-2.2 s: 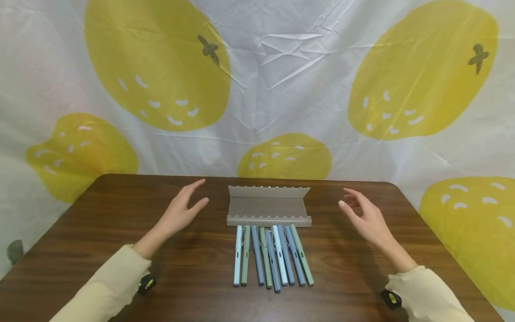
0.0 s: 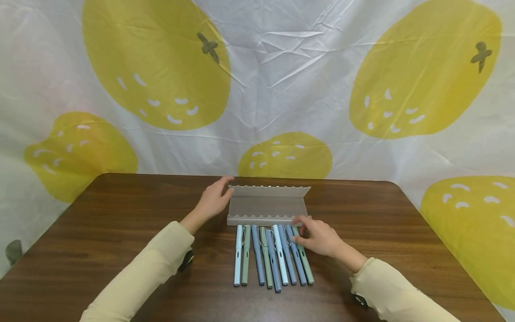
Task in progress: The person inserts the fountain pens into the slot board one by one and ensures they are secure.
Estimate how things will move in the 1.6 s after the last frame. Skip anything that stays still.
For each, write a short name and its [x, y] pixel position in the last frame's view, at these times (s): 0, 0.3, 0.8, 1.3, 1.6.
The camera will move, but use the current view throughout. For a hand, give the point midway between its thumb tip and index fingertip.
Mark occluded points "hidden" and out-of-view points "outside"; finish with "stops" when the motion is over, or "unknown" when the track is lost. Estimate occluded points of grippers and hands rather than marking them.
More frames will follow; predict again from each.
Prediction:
green fountain pen: [303, 255] [312, 254] [316, 257] [317, 250] [314, 237]
right hand: [293, 227] [295, 227] [297, 231] [302, 221] [307, 210]

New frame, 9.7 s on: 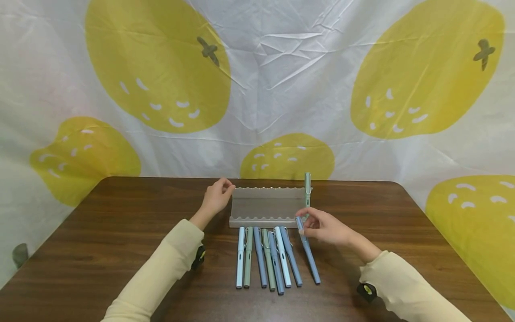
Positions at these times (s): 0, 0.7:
blue fountain pen: [308, 250] [306, 233]
right hand: [298, 220] [300, 205]

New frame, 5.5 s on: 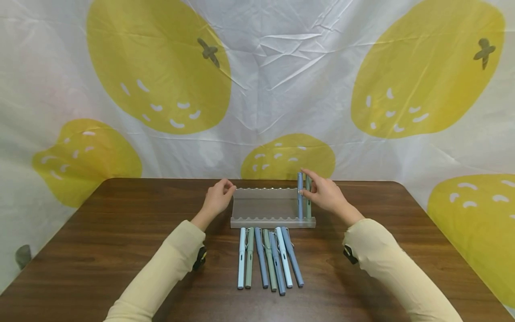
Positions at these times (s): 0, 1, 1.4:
right hand: [300, 179] [300, 202] unknown

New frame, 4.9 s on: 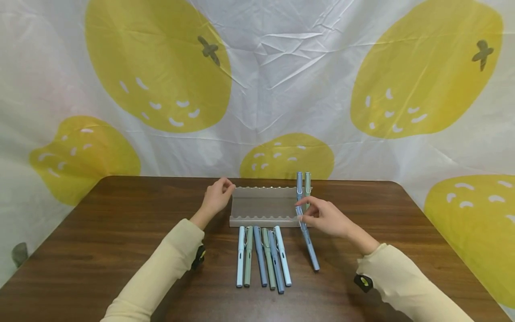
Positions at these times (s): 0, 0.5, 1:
blue fountain pen: [307, 240] [305, 223] [302, 208]
right hand: [298, 209] [300, 195] [299, 182]

